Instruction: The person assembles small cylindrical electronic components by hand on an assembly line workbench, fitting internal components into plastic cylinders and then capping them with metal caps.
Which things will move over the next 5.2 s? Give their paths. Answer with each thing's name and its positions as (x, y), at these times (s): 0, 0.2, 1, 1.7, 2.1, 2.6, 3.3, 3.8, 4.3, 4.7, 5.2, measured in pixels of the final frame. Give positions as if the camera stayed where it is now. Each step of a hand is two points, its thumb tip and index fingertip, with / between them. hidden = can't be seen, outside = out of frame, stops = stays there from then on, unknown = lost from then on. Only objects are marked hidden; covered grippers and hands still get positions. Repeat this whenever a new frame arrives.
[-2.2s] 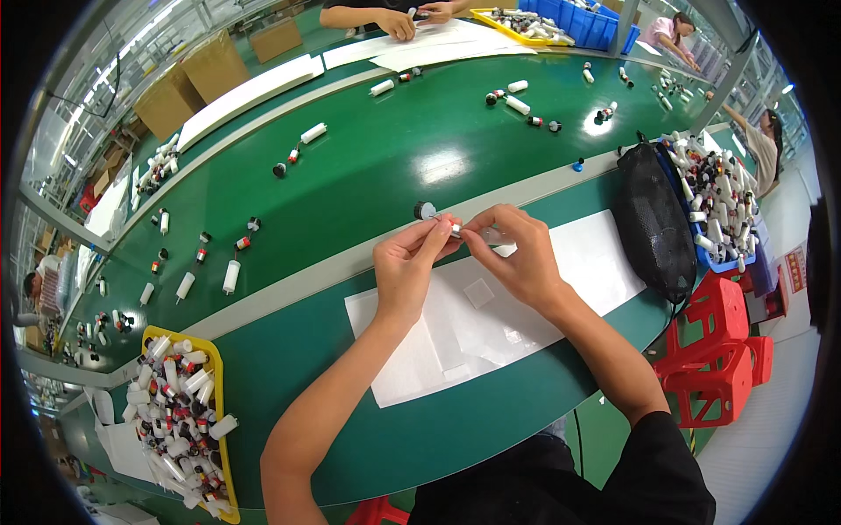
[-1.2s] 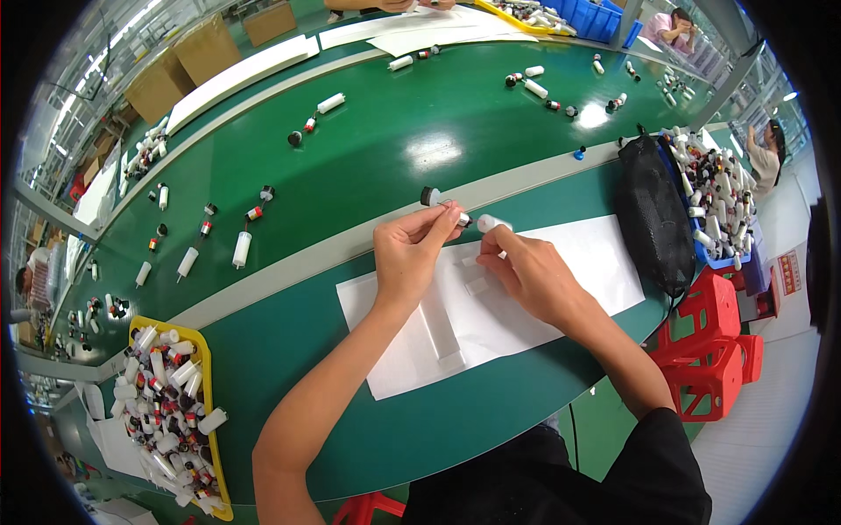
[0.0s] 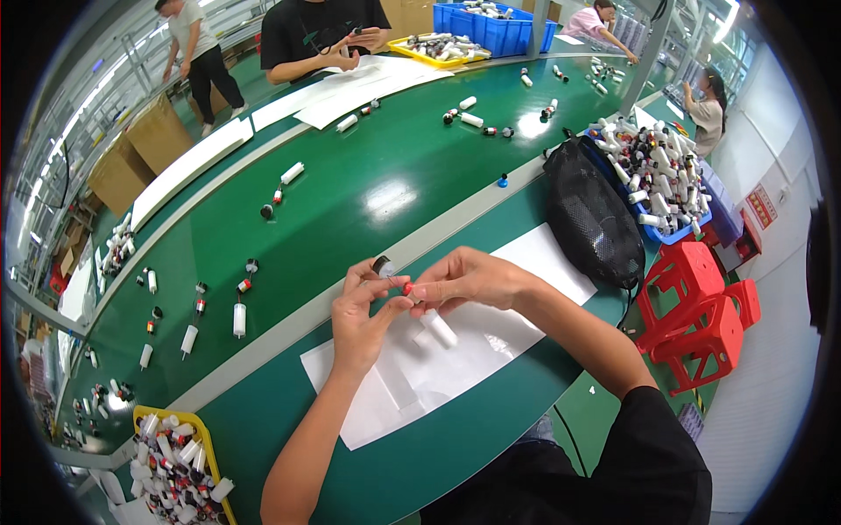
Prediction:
white cylinder assembly with wired cap: (413, 291) (490, 154) (565, 116) stops
white cylinder assembly with wired cap: (488, 129) (488, 129) (439, 159) (414, 289) (392, 274) (373, 279) (375, 292) (363, 301) (369, 306) stops
left hand: (416, 302)/(407, 276) (421, 300)/(415, 277) (407, 285)/(410, 273) (397, 273)/(415, 270) (371, 270)/(399, 278) (370, 277)/(372, 256) (390, 285)/(386, 265) (371, 282)/(379, 267) (380, 282)/(382, 269) (383, 284)/(391, 272) (393, 294)/(390, 269)
right hand: (419, 283)/(416, 304) (488, 162)/(489, 158) (434, 163)/(434, 144) (426, 268)/(416, 261) (391, 290)/(406, 286) (399, 291)/(406, 278) (407, 282)/(413, 274) (400, 298)/(404, 287) (438, 358)/(433, 347) (436, 303)/(430, 293) (396, 290)/(394, 274)

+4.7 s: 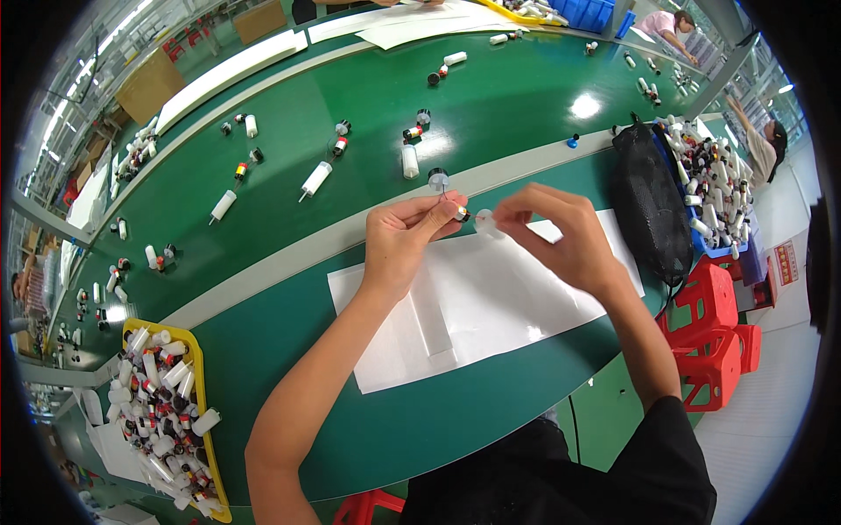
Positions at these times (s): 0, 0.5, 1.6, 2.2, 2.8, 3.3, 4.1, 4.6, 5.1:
white cylinder assembly with wired cap: (461, 213) (463, 204) (572, 64) stops
white cylinder assembly with wired cap: (444, 70) (444, 70) (444, 70) (433, 127) (405, 215) (413, 215) (407, 236) (413, 239) (410, 244)
left hand: (451, 201)/(457, 193) (457, 215)/(456, 191) (479, 337)/(497, 287) (391, 207)/(380, 166) (397, 207)/(408, 191) (419, 217)/(413, 184) (408, 210)/(419, 200) (424, 214)/(437, 202) (421, 218)/(435, 206)
right hand: (505, 232)/(502, 220) (465, 209)/(464, 194) (471, 91)/(476, 77) (414, 130)/(421, 128) (415, 244)/(421, 190) (439, 216)/(444, 210) (440, 300)/(443, 284) (447, 381)/(450, 368) (455, 365)/(450, 354)

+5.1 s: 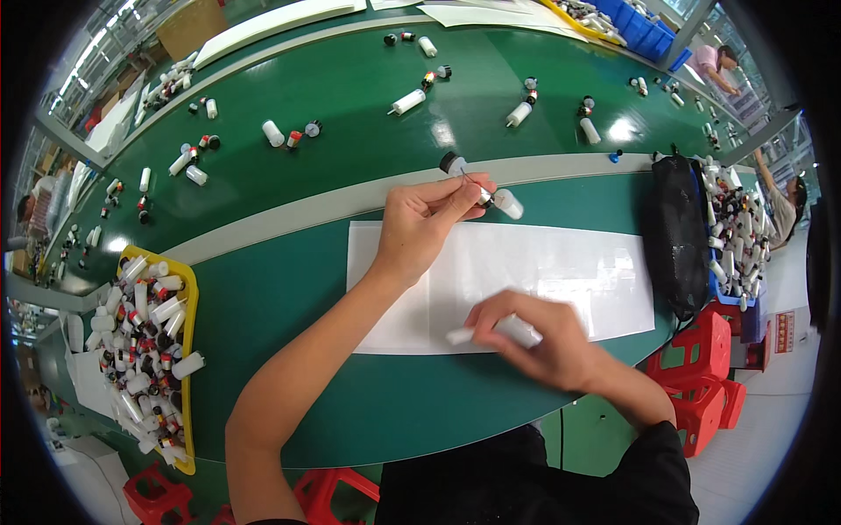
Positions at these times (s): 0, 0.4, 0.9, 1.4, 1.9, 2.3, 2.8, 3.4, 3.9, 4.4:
white cylinder assembly with wired cap: (482, 196) (477, 195) (458, 200) (607, 97) (613, 53) stops
white cylinder assembly with wired cap: (586, 115) (586, 115) (586, 115) (586, 115) (421, 157) (425, 179) (423, 181) (432, 190) (415, 184) (400, 179)
left hand: (476, 184)/(489, 178) (471, 192)/(485, 186) (451, 227)/(457, 191) (442, 293)/(456, 265) (409, 182)/(427, 174) (418, 183)/(426, 158) (425, 183)/(432, 164) (435, 188)/(445, 173) (415, 179)/(422, 166) (399, 173)/(408, 162)
right hand: (485, 333)/(484, 320) (497, 195)/(495, 185) (458, 206)/(452, 194) (575, 117)/(594, 105) (454, 157)/(439, 154) (438, 207)/(445, 201) (454, 201)/(463, 191) (454, 209)/(463, 195) (403, 261)/(401, 245) (395, 259)/(399, 249)

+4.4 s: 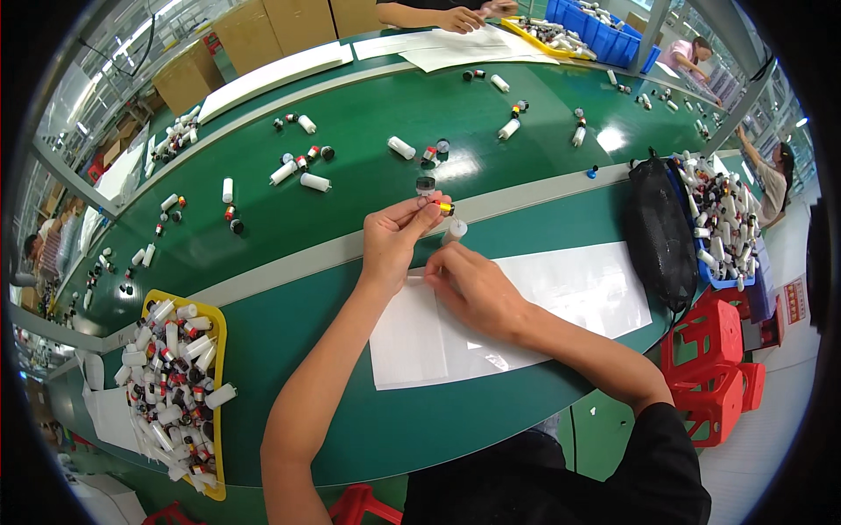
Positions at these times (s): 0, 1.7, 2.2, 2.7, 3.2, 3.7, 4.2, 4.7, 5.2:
white cylinder assembly with wired cap: (445, 209) (652, 93) (667, 105) stops
white cylinder assembly with wired cap: (581, 126) (581, 126) (603, 122) (511, 189) (527, 203) (531, 206) (531, 199) (531, 199) (552, 206)
left hand: (433, 205)/(439, 194) (526, 300)/(540, 257) (560, 256)/(566, 240) (513, 189)/(512, 181) (533, 205)/(524, 189) (530, 199)/(527, 193) (528, 196)/(523, 194) (520, 193)/(519, 191) (538, 208)/(538, 205)
right hand: (437, 284)/(441, 275) (613, 112)/(621, 104) (601, 124)/(603, 111) (548, 214)/(545, 200) (553, 207)/(554, 205) (545, 219)/(551, 208) (518, 279)/(515, 266) (542, 243)/(543, 234) (562, 216)/(564, 205)

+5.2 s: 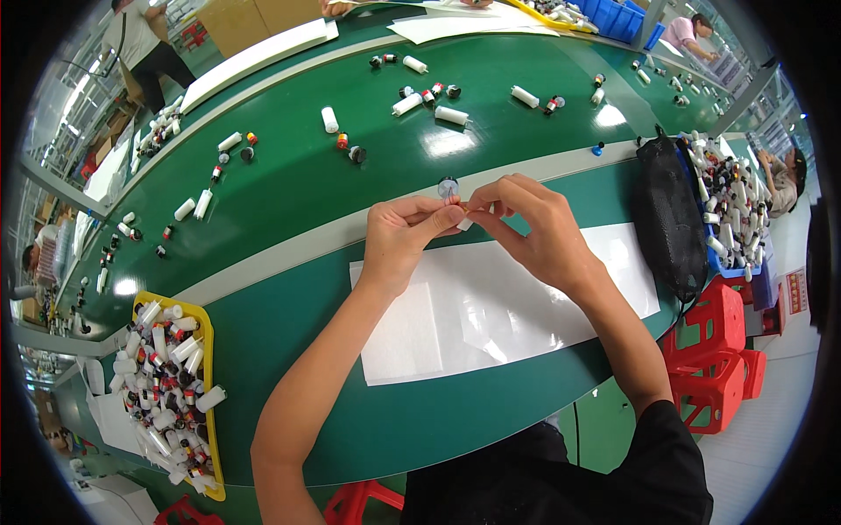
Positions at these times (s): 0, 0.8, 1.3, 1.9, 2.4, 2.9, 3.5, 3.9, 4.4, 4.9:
white cylinder assembly with wired cap: (461, 209) (521, 151) (639, 79) (639, 79) (639, 79) (639, 79) hidden hidden hidden hidden
white cylinder assembly with wired cap: (598, 87) (598, 87) (598, 84) (337, 213) (336, 228) (351, 231) (310, 252) (290, 258) (313, 254) (344, 250)
left hand: (455, 208)/(459, 203) (438, 238)/(442, 205) (450, 298)/(466, 275) (374, 206)/(400, 199) (366, 202)/(382, 178) (404, 219)/(401, 193) (362, 215)/(375, 209) (352, 213)/(366, 209) (367, 214)/(380, 212) (399, 233)/(402, 211)
right hand: (482, 218)/(481, 205) (519, 158)/(518, 156) (583, 104)/(595, 96) (402, 216)/(397, 197) (406, 242)/(409, 218) (414, 231)/(425, 224) (383, 238)/(393, 226) (350, 311)/(351, 298) (387, 246)/(390, 235) (407, 232)/(412, 221)

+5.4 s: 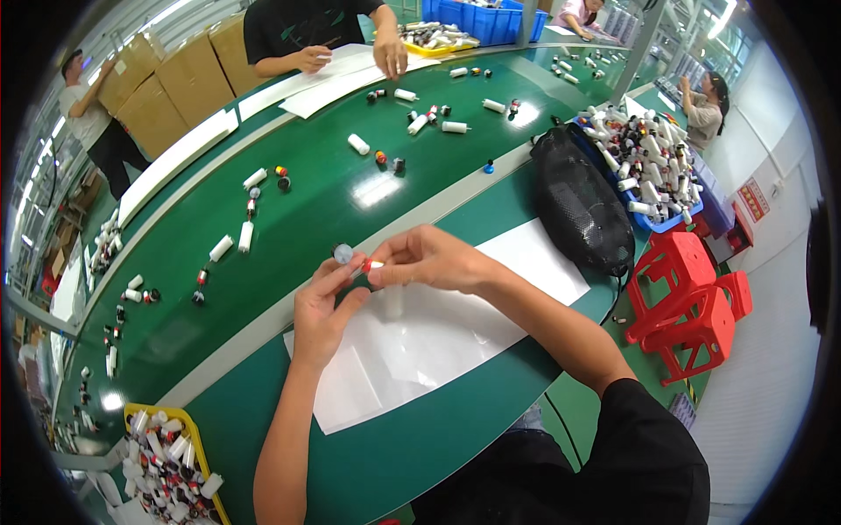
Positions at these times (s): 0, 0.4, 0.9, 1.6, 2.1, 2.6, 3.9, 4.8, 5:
white cylinder assembly with wired cap: (372, 268) (511, 61) hidden hidden hidden hidden hidden hidden hidden
white cylinder assembly with wired cap: hidden hidden (462, 79) (286, 310) (308, 297) (296, 304) (309, 307) (468, 101) hidden
left hand: (367, 297)/(365, 267) (377, 287)/(379, 269) (363, 293)/(367, 274) (266, 304)/(279, 281) (303, 301)/(304, 277) (282, 306)/(286, 286) (307, 308)/(311, 286) (426, 281)/(422, 243) (456, 290)/(445, 250)
right hand: (376, 270)/(373, 276) (506, 84)/(516, 64) (455, 87)/(462, 77) (312, 337)/(317, 313) (327, 307)/(329, 300) (317, 398)/(319, 389) (321, 312)/(313, 302) (476, 108)/(471, 106) (532, 74)/(534, 60)

